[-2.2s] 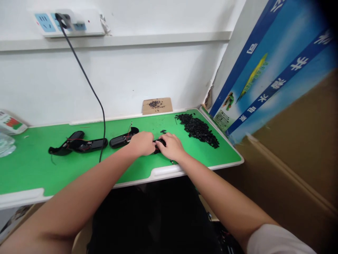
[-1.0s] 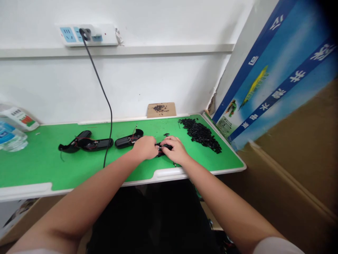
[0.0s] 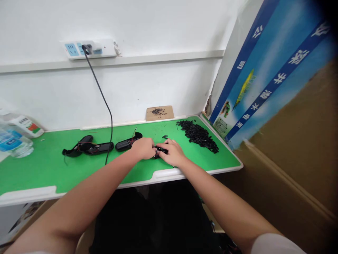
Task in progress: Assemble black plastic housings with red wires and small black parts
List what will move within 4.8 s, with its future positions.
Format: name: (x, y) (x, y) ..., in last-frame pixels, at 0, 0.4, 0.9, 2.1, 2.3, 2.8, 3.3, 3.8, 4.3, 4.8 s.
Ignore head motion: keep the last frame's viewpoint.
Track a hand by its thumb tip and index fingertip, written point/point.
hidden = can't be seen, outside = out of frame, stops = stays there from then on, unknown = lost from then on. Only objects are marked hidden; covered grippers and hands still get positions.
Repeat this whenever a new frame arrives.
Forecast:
left hand: (156, 149)/(152, 152) (154, 148)/(151, 151) (154, 145)/(151, 149) (155, 145)/(152, 150) (155, 145)/(151, 151) (156, 143)/(156, 146) (155, 148)/(155, 150) (155, 147)/(155, 150) stops

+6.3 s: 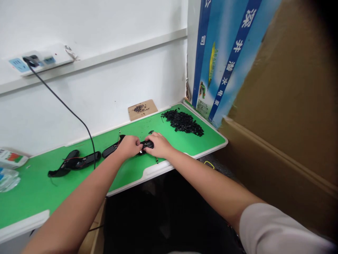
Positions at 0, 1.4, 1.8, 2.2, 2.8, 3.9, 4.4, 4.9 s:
left hand: (141, 145)/(138, 148) (141, 146)/(138, 150) (141, 146)/(140, 151) (142, 146)/(140, 150) (142, 147)/(140, 151) (142, 148)/(143, 152) (140, 147)/(144, 142) (142, 150)/(143, 140)
right hand: (145, 149)/(145, 141) (146, 149)/(146, 140) (146, 150)/(149, 145) (145, 150)/(149, 145) (144, 150)/(151, 146) (144, 148)/(143, 147) stops

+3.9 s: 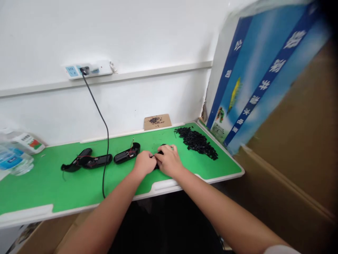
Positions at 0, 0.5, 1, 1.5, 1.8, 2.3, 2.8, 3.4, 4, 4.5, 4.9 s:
black plastic housing with red wires: (158, 159) (155, 158) (156, 156) (159, 147) (159, 147) (161, 149) (162, 148) (161, 148) (161, 153) (159, 156) (159, 157)
left hand: (154, 157)/(154, 162) (152, 156)/(156, 151) (154, 159)/(156, 149) (151, 158)/(153, 146) (152, 160)/(154, 146) (154, 160)/(157, 147) (155, 162)/(158, 147) (155, 159)/(157, 146) (154, 161)/(158, 147) stops
right hand: (157, 158)/(155, 157) (155, 156)/(155, 156) (155, 156)/(156, 156) (155, 153)/(154, 154) (156, 153)/(155, 156) (159, 154)/(159, 159) (159, 153)/(158, 157) (158, 153)/(159, 157) (163, 153)/(163, 156) (160, 155)/(160, 156) (160, 153)/(160, 156)

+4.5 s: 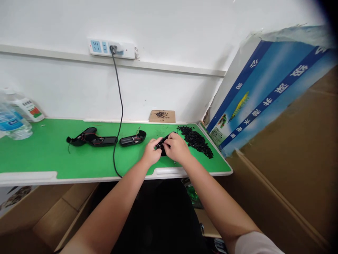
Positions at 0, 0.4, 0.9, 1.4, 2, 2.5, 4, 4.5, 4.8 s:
left hand: (158, 149)/(163, 137) (159, 149)/(164, 138) (161, 150)/(165, 139) (162, 150)/(167, 145) (161, 148)/(160, 146) (163, 146)/(158, 147) (159, 146)/(155, 147) stops

